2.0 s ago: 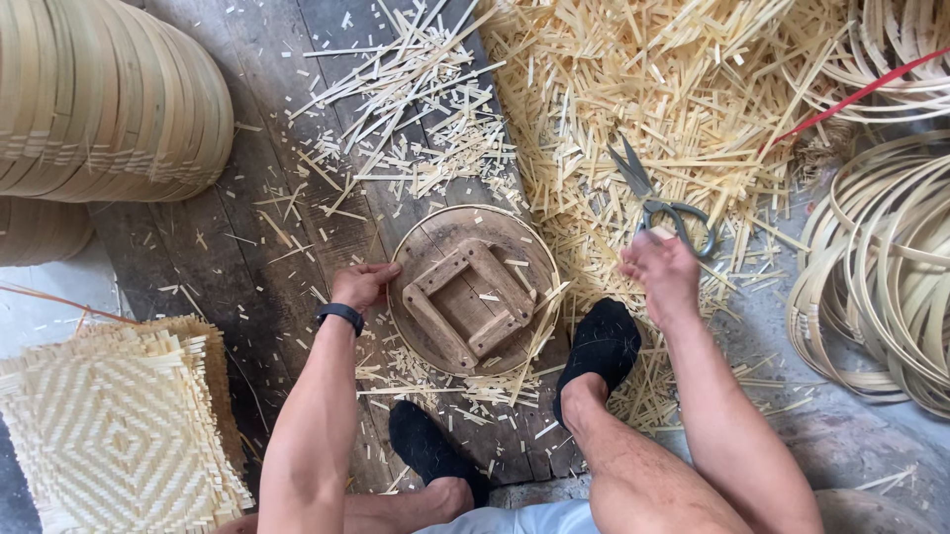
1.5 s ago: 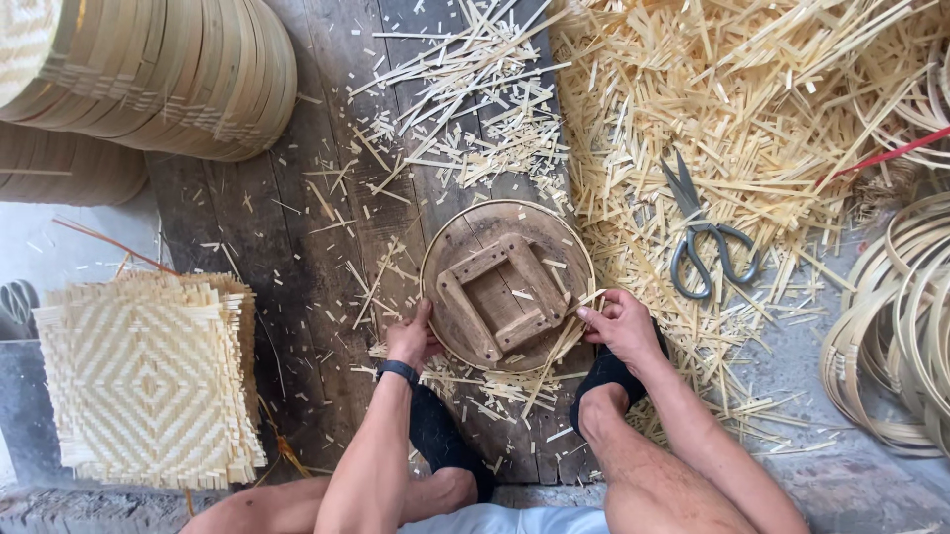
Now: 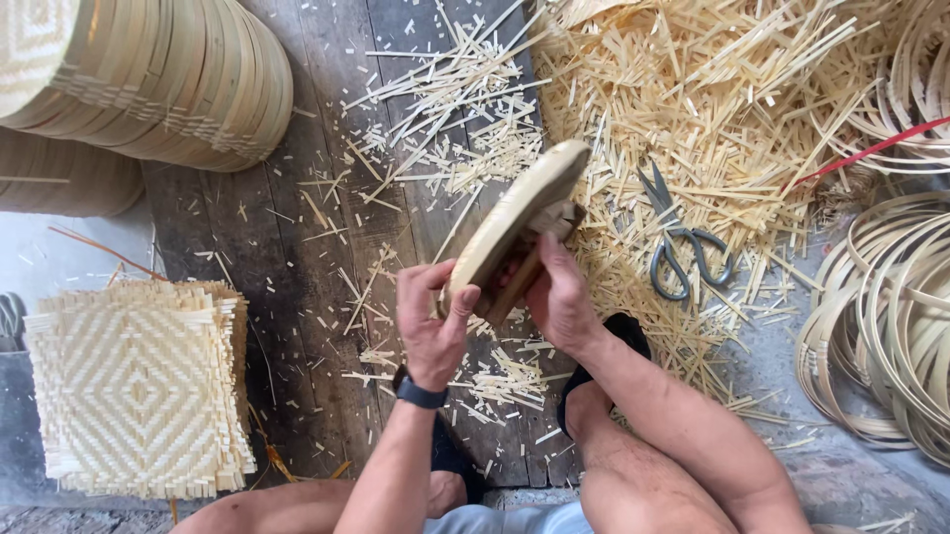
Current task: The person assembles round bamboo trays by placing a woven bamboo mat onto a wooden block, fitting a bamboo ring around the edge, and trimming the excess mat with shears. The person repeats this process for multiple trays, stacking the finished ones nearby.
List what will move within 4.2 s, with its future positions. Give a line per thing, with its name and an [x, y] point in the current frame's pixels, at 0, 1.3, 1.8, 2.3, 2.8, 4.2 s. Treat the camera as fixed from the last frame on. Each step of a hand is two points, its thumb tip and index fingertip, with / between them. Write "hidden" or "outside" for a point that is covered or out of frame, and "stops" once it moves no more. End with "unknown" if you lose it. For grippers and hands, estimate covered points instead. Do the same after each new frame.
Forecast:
round wooden block: [527, 245] [543, 265] stops
round woven bamboo tray: [512, 220] [479, 250] [482, 171] outside outside hidden
square woven bamboo mat: [138, 392] [138, 392] [138, 392] [138, 392] [138, 392] [166, 407]
left hand: [481, 294]/[457, 266] [534, 247]/[516, 231] [413, 254]/[430, 244] [41, 81]/[30, 38] [82, 97]/[69, 54] [269, 397]/[242, 394]
right hand: [548, 245]/[511, 233] [603, 313]/[601, 321] [603, 309]/[608, 316] [612, 296]/[613, 294] [615, 293]/[617, 294] [580, 305]/[570, 313]

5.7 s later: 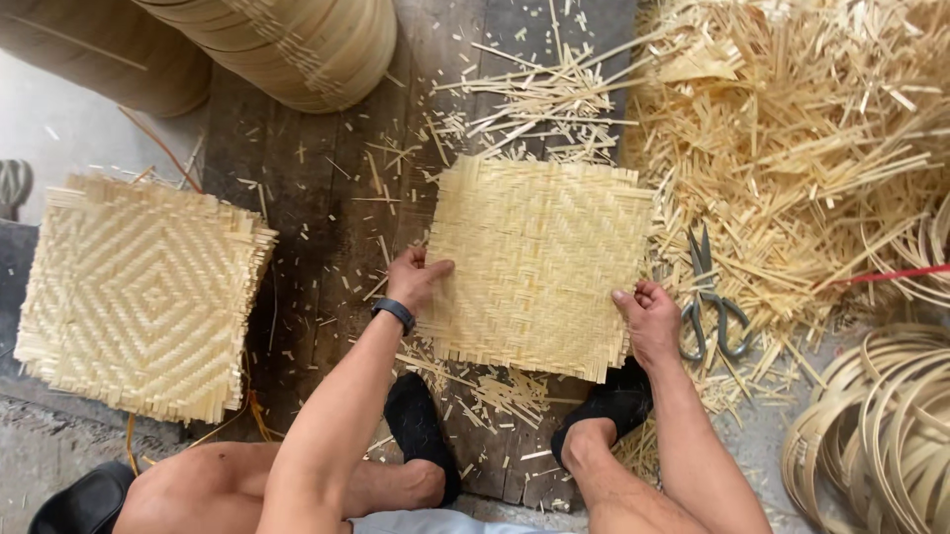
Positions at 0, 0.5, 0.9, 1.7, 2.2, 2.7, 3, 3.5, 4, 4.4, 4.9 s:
square woven bamboo mat: [537, 267] [544, 259] [590, 272] [540, 255] [549, 259] stops
thin bamboo ring: hidden hidden hidden hidden hidden hidden outside outside [665, 303] [629, 344] [626, 322]
left hand: [451, 263]/[438, 256] [460, 266]/[450, 263] [559, 341]/[557, 339] [455, 258]/[417, 235] [447, 234]/[408, 213] [440, 235]/[406, 214] [439, 237]/[405, 215] [739, 472]/[782, 416] [475, 217]/[512, 227] [494, 208]/[494, 246] [494, 215]/[487, 246]
right hand: [619, 292]/[631, 283] [547, 306]/[565, 265] [540, 314]/[550, 271] [839, 341]/[907, 321] outside outside outside outside [912, 269]/[894, 218] [819, 294]/[783, 256] [835, 264]/[817, 318]

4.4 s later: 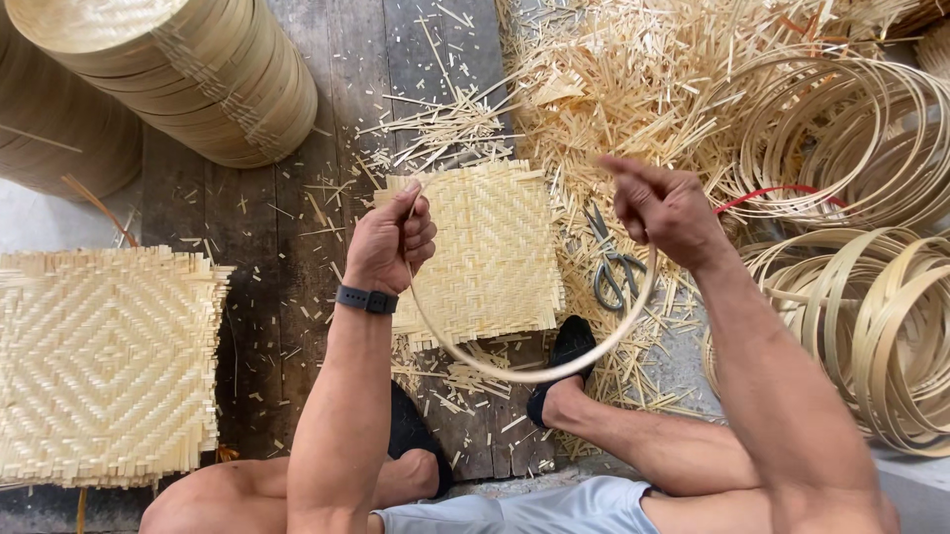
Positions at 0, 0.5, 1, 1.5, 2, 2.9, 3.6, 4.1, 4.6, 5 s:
square woven bamboo mat: [472, 255] [472, 255] [472, 255] [472, 255] [472, 255] [472, 255] [472, 255] [472, 255] [457, 219] [461, 223]
thin bamboo ring: [530, 260] [528, 259] [512, 244] [491, 243] [482, 258] [463, 250] [460, 249] [461, 248] [469, 242] [471, 254]
left hand: [407, 187]/[414, 215] [408, 203]/[408, 227] [398, 211]/[401, 236] [373, 218]/[385, 238] [376, 225]/[384, 246] [386, 260]/[379, 247] [385, 264]/[377, 256] [386, 257]/[381, 251] [450, 181]/[440, 163] [450, 174]/[449, 177]
right hand: [626, 182]/[603, 170] [639, 179]/[643, 218] [635, 190]/[636, 232] [610, 209]/[602, 252] [574, 220]/[567, 200] [532, 238]/[534, 224] [530, 236]/[534, 229] [531, 235]/[538, 231] [439, 318]/[433, 268] [440, 247]/[446, 231]

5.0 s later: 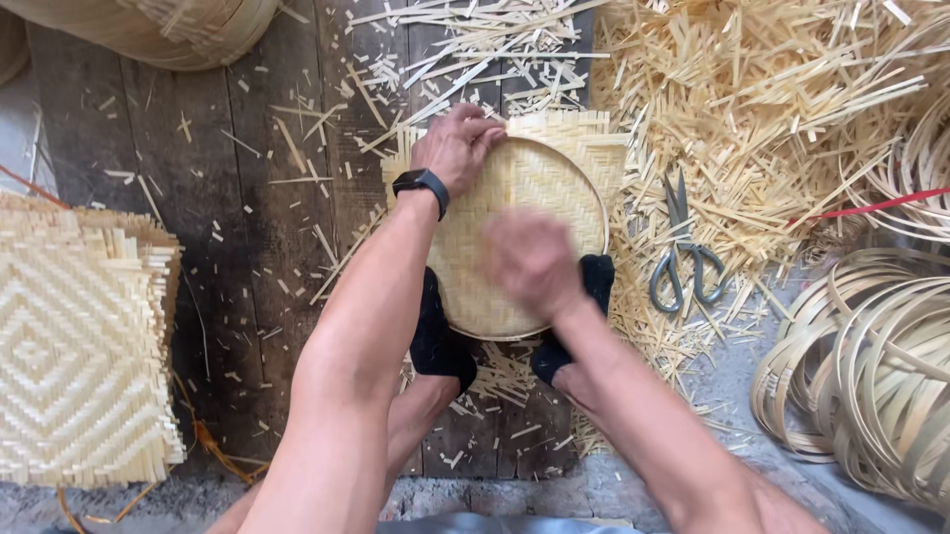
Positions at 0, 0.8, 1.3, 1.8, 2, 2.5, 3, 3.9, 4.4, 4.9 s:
square woven bamboo mat: [508, 227] [503, 249] [508, 263] [511, 261] [507, 267] [502, 264] [508, 263] [518, 260] [489, 267] [531, 255]
thin bamboo ring: [512, 236] [506, 249] [508, 262] [510, 262] [507, 266] [502, 263] [508, 262] [517, 264] [489, 269] [531, 261]
left hand: [503, 132]/[500, 129] [506, 133]/[490, 146] [524, 143]/[501, 157] [518, 140]/[499, 128] [450, 174]/[446, 213] [446, 161]/[437, 209] [449, 158]/[444, 195] [400, 285]/[364, 256] [373, 224]/[389, 233] [356, 209]/[424, 213]
right hand: [472, 257]/[485, 229] [590, 171]/[586, 215] [588, 169]/[580, 217] [591, 165]/[593, 212] [591, 172]/[589, 221] [554, 149]/[576, 149] [459, 130]/[479, 117] [685, 481]/[686, 449] [592, 241]/[582, 246] [683, 241]/[636, 225]

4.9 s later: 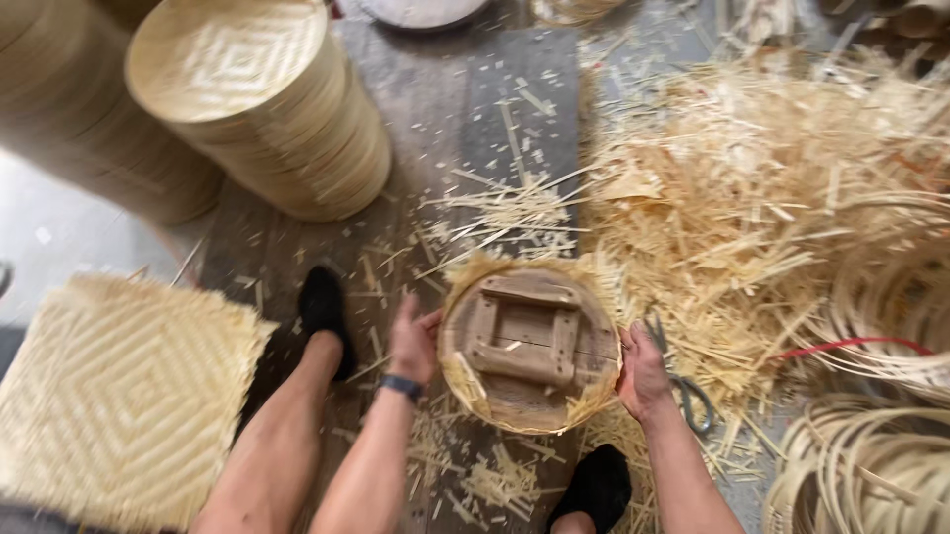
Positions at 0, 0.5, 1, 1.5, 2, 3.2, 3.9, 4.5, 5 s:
metal shears: [677, 384] [677, 384] [677, 384] [677, 384] [647, 371] [577, 357] [609, 370] [590, 360] [589, 362]
round wooden block: [531, 346] [507, 374] [501, 368] [508, 383] [498, 387] [496, 375] [493, 376] stops
square woven bamboo mat: [531, 343] [507, 372] [502, 365] [509, 380] [502, 386] [497, 376] [493, 379] stops
thin bamboo ring: [531, 347] [507, 376] [501, 368] [508, 383] [498, 387] [496, 375] [493, 376] stops
left hand: [412, 295]/[454, 310] [380, 236]/[361, 229] [507, 388]/[460, 352] [479, 382]/[453, 335] [537, 368]/[491, 330] [546, 392]/[532, 335] [513, 424]/[544, 374] [549, 397]/[506, 355] [546, 430]/[520, 367]
right hand: [637, 327]/[605, 321] [589, 364]/[596, 357] [527, 356]/[527, 312] [531, 383]/[549, 333] [634, 406]/[661, 392] [583, 377]/[606, 370] [609, 387]/[626, 385] [590, 382]/[611, 365] [590, 378]/[609, 371]

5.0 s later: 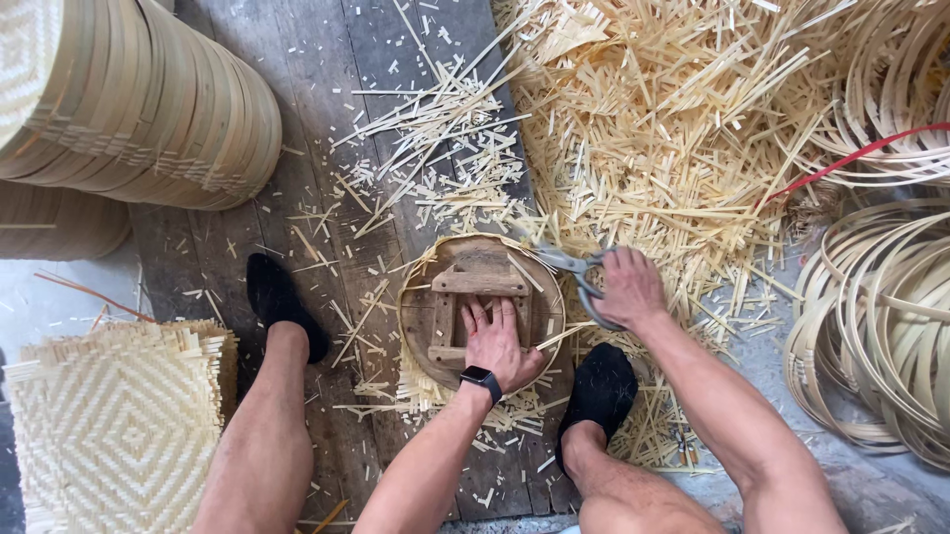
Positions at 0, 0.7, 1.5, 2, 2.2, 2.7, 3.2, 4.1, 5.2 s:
metal shears: [579, 267] [576, 265] [554, 267] [550, 268] [580, 278] [576, 282] [572, 271] [565, 275] [535, 259]
round wooden block: [481, 311] [477, 313] [478, 333] [475, 332] [474, 327] [468, 324] [475, 323] [468, 325] [477, 329]
square woven bamboo mat: [481, 313] [474, 313] [475, 333] [472, 332] [472, 325] [468, 321] [475, 320] [468, 325] [477, 329]
thin bamboo ring: [481, 311] [477, 313] [478, 333] [475, 332] [474, 327] [468, 324] [475, 323] [468, 325] [477, 329]
left hand: [538, 354]/[498, 294] [514, 378]/[505, 308] [533, 315]/[462, 284] [526, 344]/[477, 285] [520, 356]/[490, 288] [500, 371]/[504, 301] [527, 326]/[470, 302] [512, 372]/[488, 304] [499, 392]/[500, 318]
right hand: [586, 282]/[607, 269] [604, 272]/[612, 269] [573, 288]/[587, 266] [567, 287]/[581, 267] [591, 293]/[606, 281] [578, 295]/[603, 271] [580, 292]/[604, 267] [589, 283]/[600, 270] [569, 274]/[576, 255]

